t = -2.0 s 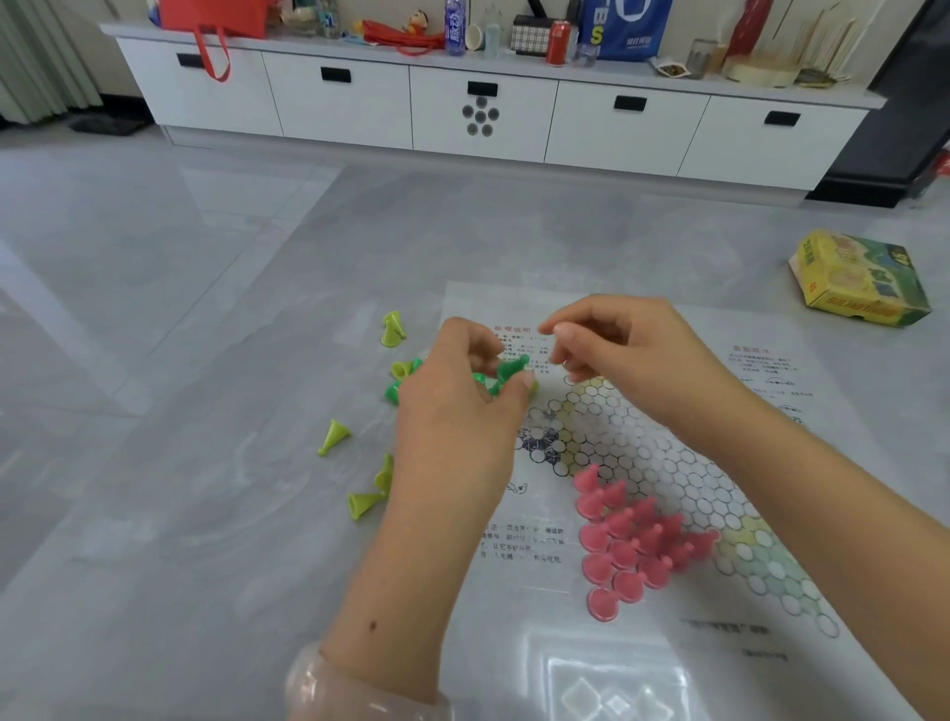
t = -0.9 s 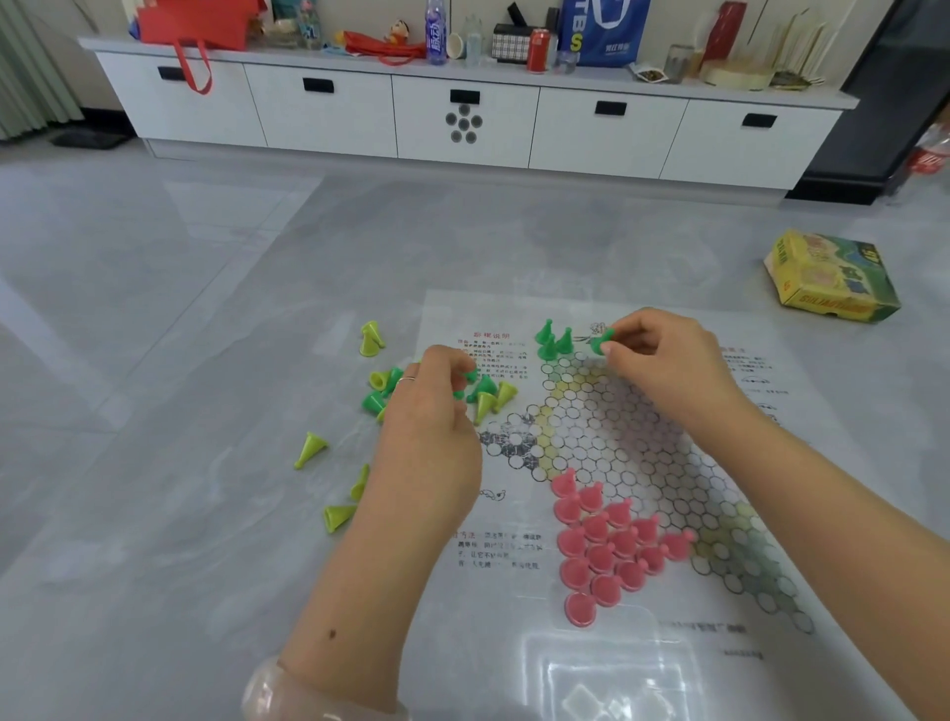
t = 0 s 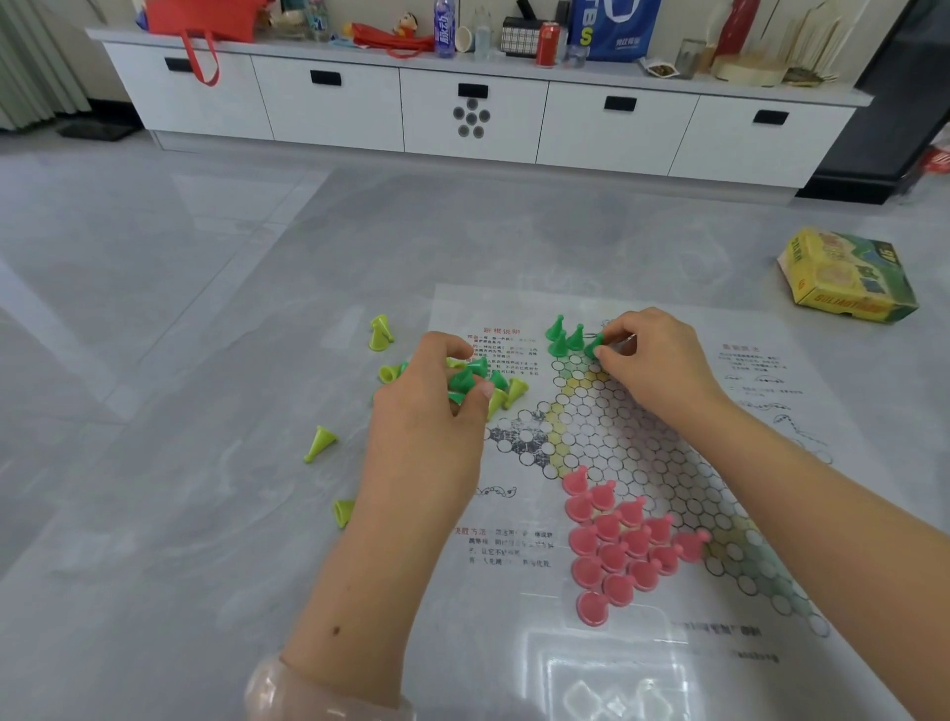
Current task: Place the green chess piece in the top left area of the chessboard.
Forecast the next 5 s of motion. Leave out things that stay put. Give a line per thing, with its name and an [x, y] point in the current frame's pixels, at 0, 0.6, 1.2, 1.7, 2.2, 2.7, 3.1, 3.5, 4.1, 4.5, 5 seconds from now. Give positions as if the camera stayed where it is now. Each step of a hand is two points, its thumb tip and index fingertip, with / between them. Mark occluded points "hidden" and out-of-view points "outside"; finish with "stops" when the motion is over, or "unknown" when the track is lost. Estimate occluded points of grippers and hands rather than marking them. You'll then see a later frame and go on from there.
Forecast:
green cone game piece: hidden hidden [457, 393] [440, 387] [445, 392] [450, 392] [459, 376] [431, 364] [556, 339] [610, 342] [631, 338]
left hand: [484, 372]/[480, 349] [422, 377]/[438, 348] [386, 370]/[401, 343] [396, 370]/[410, 344] [403, 383]/[422, 373] [387, 386]/[423, 385] [396, 376]/[433, 373] [429, 357]/[464, 343] [381, 382]/[412, 372] [432, 395]/[418, 395] [443, 406]/[427, 411]
right hand: [598, 343]/[598, 334] [473, 384]/[465, 352] [423, 417]/[414, 381] [438, 397]/[420, 373] [449, 398]/[427, 382] [456, 394]/[438, 384] [453, 378]/[441, 372] [430, 378]/[418, 366] [555, 343]/[547, 338] [609, 347]/[603, 340] [631, 338]/[622, 328]

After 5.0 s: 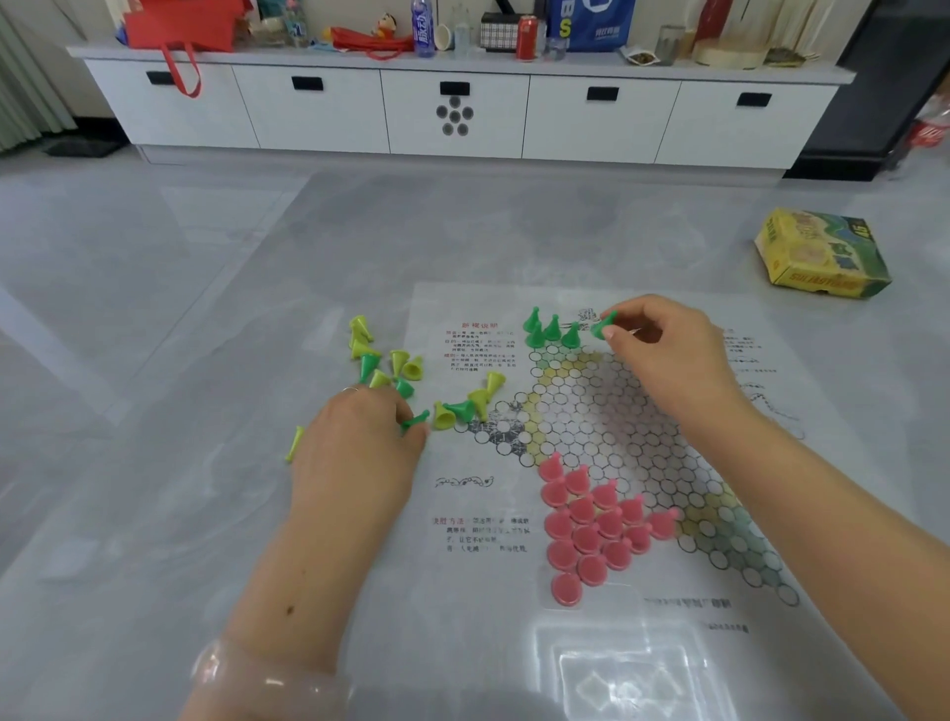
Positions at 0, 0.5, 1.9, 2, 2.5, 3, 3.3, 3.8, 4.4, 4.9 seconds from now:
green cone game piece: [603, 326] [550, 349] stops
green cone game piece: [416, 421] [407, 388] [409, 383] [412, 381] [415, 382] [414, 381] [410, 380] [409, 379] [413, 378] [431, 384]
green cone game piece: hidden [382, 403] [384, 401] [386, 400] [391, 401] [390, 400] [386, 399] [386, 399] [388, 398] [405, 398]
left hand: [419, 401]/[404, 407] [403, 380]/[399, 380] [404, 375]/[402, 374] [407, 375]/[405, 374] [409, 373]/[405, 369] [403, 370]/[401, 363] [399, 366]/[397, 360] [397, 366]/[396, 360] [407, 369]/[405, 361] [431, 378]/[420, 370]
right hand: [603, 325]/[594, 316] [557, 337]/[559, 329] [611, 300]/[602, 292] [600, 318]/[592, 313] [584, 332]/[578, 326] [590, 322]/[586, 329] [565, 351]/[555, 345] [581, 348]/[571, 358] [589, 341]/[581, 353] [442, 372]/[420, 365]

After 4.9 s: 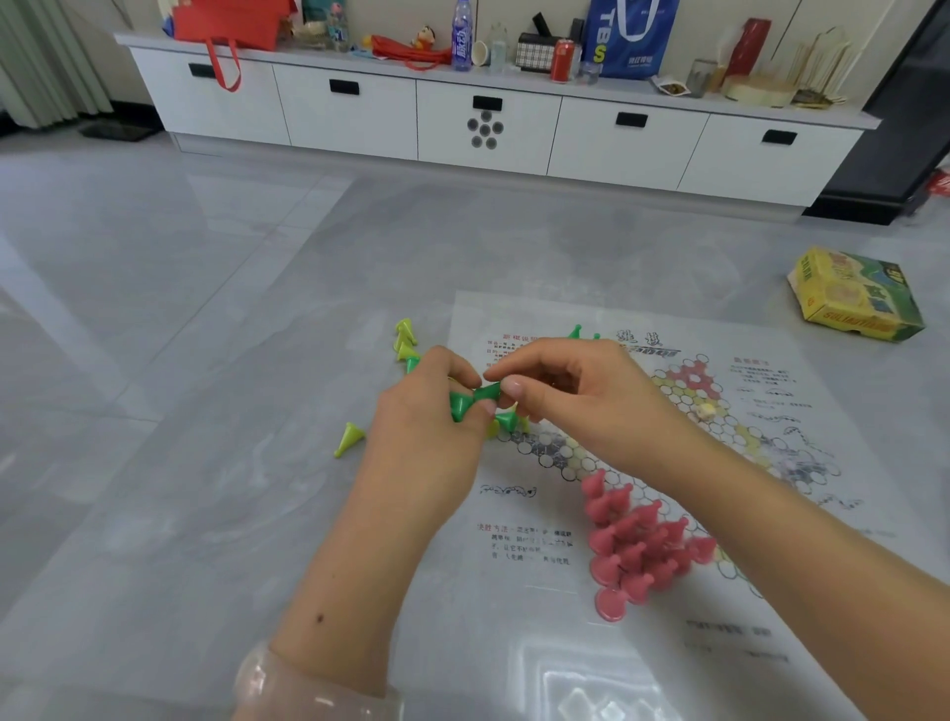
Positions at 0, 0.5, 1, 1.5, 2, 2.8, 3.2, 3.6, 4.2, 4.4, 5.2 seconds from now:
green cone game piece: [487, 392] [562, 350] [603, 335] [578, 368] stops
green cone game piece: [460, 404] [406, 406] [417, 413] [427, 421] [424, 418] [546, 364] [647, 344] [638, 353] [627, 366] stops
green cone game piece: [506, 422] [506, 422] [506, 422] [506, 422] [506, 422] [506, 422] [514, 424] [506, 400] [506, 395] [503, 394] [543, 405]
green cone game piece: hidden hidden hidden hidden hidden [469, 407] [485, 412] [500, 416] [496, 412] [494, 411] [524, 437]
left hand: [487, 386]/[477, 378] [429, 389]/[436, 404] [452, 423]/[453, 417] [446, 392]/[438, 415] [441, 392]/[438, 412] [480, 384]/[497, 387] [505, 413]/[506, 383] [521, 383]/[501, 390] [517, 380]/[511, 377] [512, 377]/[505, 376] [531, 385]/[550, 417]
right hand: [501, 382]/[483, 374] [578, 336]/[562, 335] [616, 314]/[603, 316] [578, 345]/[572, 345] [572, 347]/[569, 337] [550, 365]/[541, 362] [650, 340]/[643, 339] [642, 346]/[638, 342] [633, 358]/[629, 356] [633, 356]/[628, 355] [543, 404]/[529, 391]

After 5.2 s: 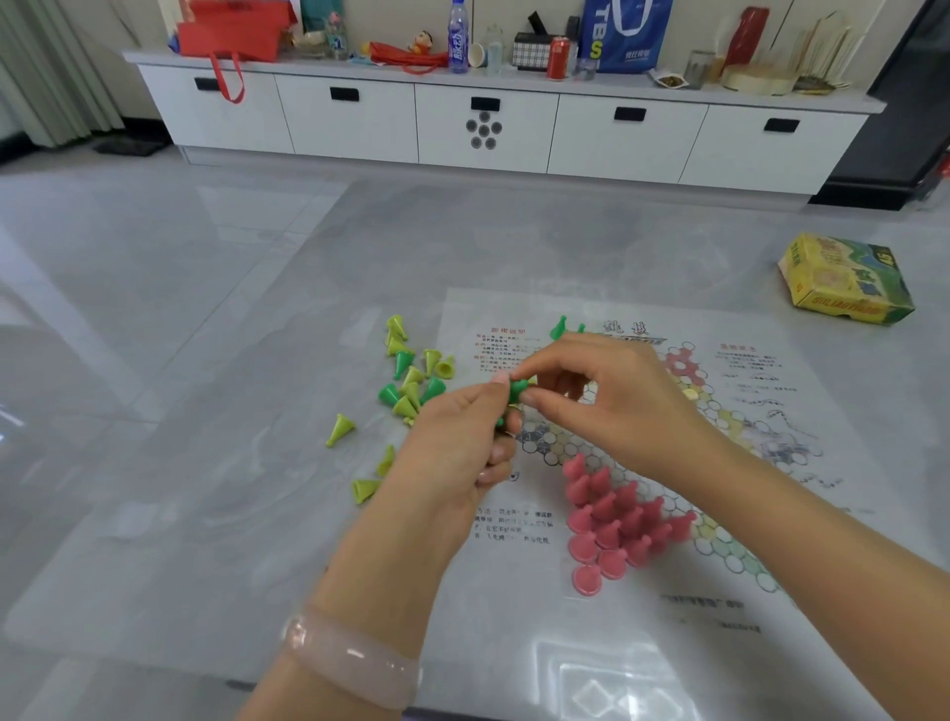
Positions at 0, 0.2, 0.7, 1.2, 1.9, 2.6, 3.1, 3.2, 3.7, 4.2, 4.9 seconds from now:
green cone game piece: [518, 389] [531, 381] [644, 351] [632, 338] [596, 360] stops
green cone game piece: [389, 394] [389, 394] [395, 387] [380, 351] [392, 374] [468, 390] [490, 403] [481, 412] [618, 344] [592, 341] [579, 365]
green cone game piece: [388, 529] [388, 529] [388, 529] [388, 529] [388, 529] [388, 529] [388, 529] [388, 529] [388, 534] [410, 443] [414, 442]
green cone game piece: [502, 421] [464, 435] [407, 407] [352, 379] [361, 398] [433, 412] [435, 422] [427, 431] [402, 444] [373, 460] [382, 455]
left hand: [508, 372]/[524, 401] [475, 384]/[504, 391] [391, 383]/[395, 368] [382, 347]/[378, 384] [393, 364]/[389, 368] [472, 387]/[481, 378] [492, 408]/[476, 399] [486, 412]/[477, 402] [422, 499]/[376, 487] [437, 448]/[409, 460] [429, 437]/[430, 431]
right hand: [517, 389]/[505, 377] [533, 382]/[524, 377] [638, 354]/[640, 348] [637, 333]/[633, 329] [606, 349]/[604, 347] [604, 332]/[586, 331] [504, 400]/[483, 390] [493, 405]/[474, 403] [633, 330]/[619, 326] [605, 320]/[592, 324] [589, 344]/[579, 348]

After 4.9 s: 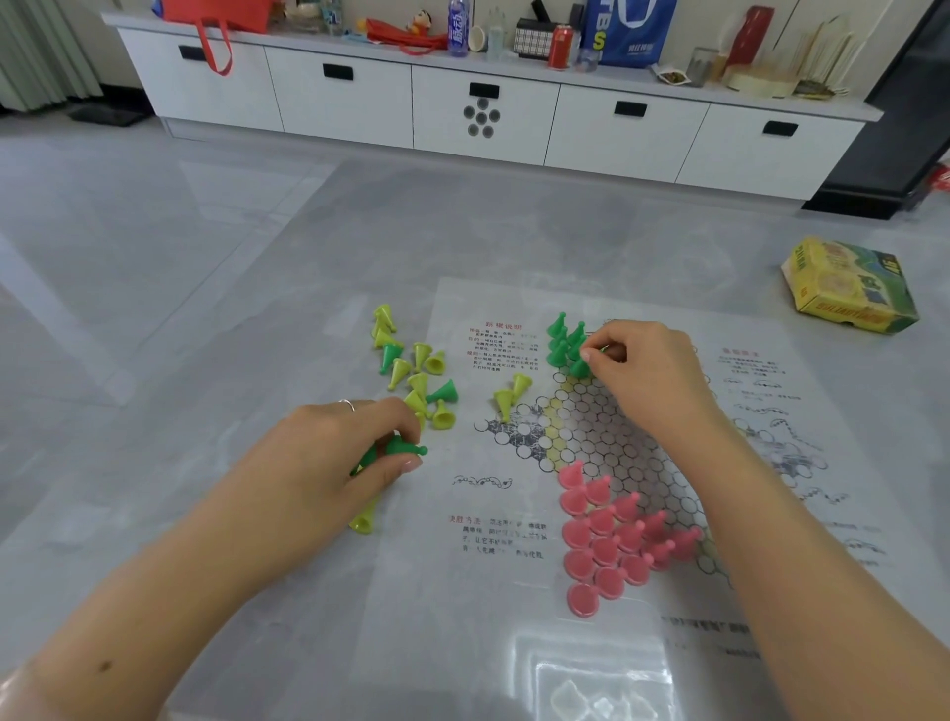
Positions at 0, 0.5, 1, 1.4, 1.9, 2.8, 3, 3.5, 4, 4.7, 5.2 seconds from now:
green cone game piece: [401, 446] [433, 424] [471, 423] [474, 423] [496, 398] [594, 346] [573, 359] [565, 373] stops
green cone game piece: [444, 392] [444, 392] hidden hidden hidden [451, 383] hidden hidden hidden [508, 309] [556, 302]
green cone game piece: [365, 459] [386, 443] [431, 442] [432, 442] [453, 428] hidden hidden hidden hidden [442, 404] hidden
left hand: [418, 441]/[420, 433] [434, 418]/[440, 403] [474, 411]/[476, 393] [476, 412]/[474, 397] [501, 405]/[485, 407] [453, 368]/[455, 361] [437, 366]/[435, 370] [400, 372]/[424, 351] [412, 355]/[437, 343] [494, 336]/[497, 315] [438, 337]/[459, 341]
right hand: [590, 344]/[580, 347] [632, 302]/[619, 316] [619, 356]/[607, 374] [613, 349]/[605, 372] [511, 395]/[488, 382] [600, 326]/[590, 327] [577, 339]/[570, 337] [567, 352]/[558, 350] [569, 351]/[560, 346] [509, 328]/[496, 306] [569, 299]/[564, 284]

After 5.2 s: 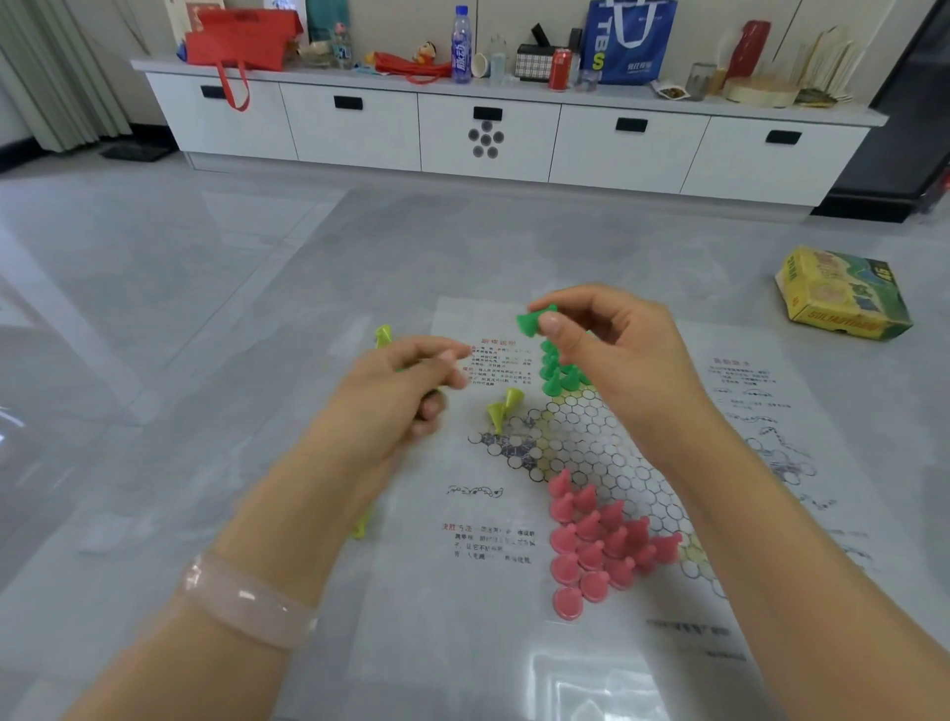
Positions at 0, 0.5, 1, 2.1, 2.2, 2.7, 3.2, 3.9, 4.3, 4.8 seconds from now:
green cone game piece: [533, 321] [636, 316] [647, 341] [623, 380] [622, 380] hidden hidden [627, 381] stops
green cone game piece: [382, 371] [378, 368] [390, 390] [497, 412] [498, 413] [531, 400] [565, 364] [610, 381] stops
green cone game piece: hidden hidden hidden [442, 414] [443, 415] [493, 435] [491, 429] [456, 395] stops
left hand: [429, 356]/[448, 358] [383, 369]/[372, 358] [441, 368]/[441, 388] [487, 387]/[490, 419] [487, 385]/[493, 416] [511, 386]/[522, 407] [513, 380]/[522, 400] [485, 381]/[499, 403] [493, 377]/[502, 414] [498, 373]/[501, 417]
right hand: [547, 317]/[540, 304] [648, 303]/[642, 303] [662, 337]/[643, 326] [630, 365]/[620, 358] [635, 365]/[623, 351] [533, 377]/[520, 372] [577, 339]/[567, 341] [616, 360]/[608, 365] [613, 364]/[605, 366] [607, 332]/[597, 337]

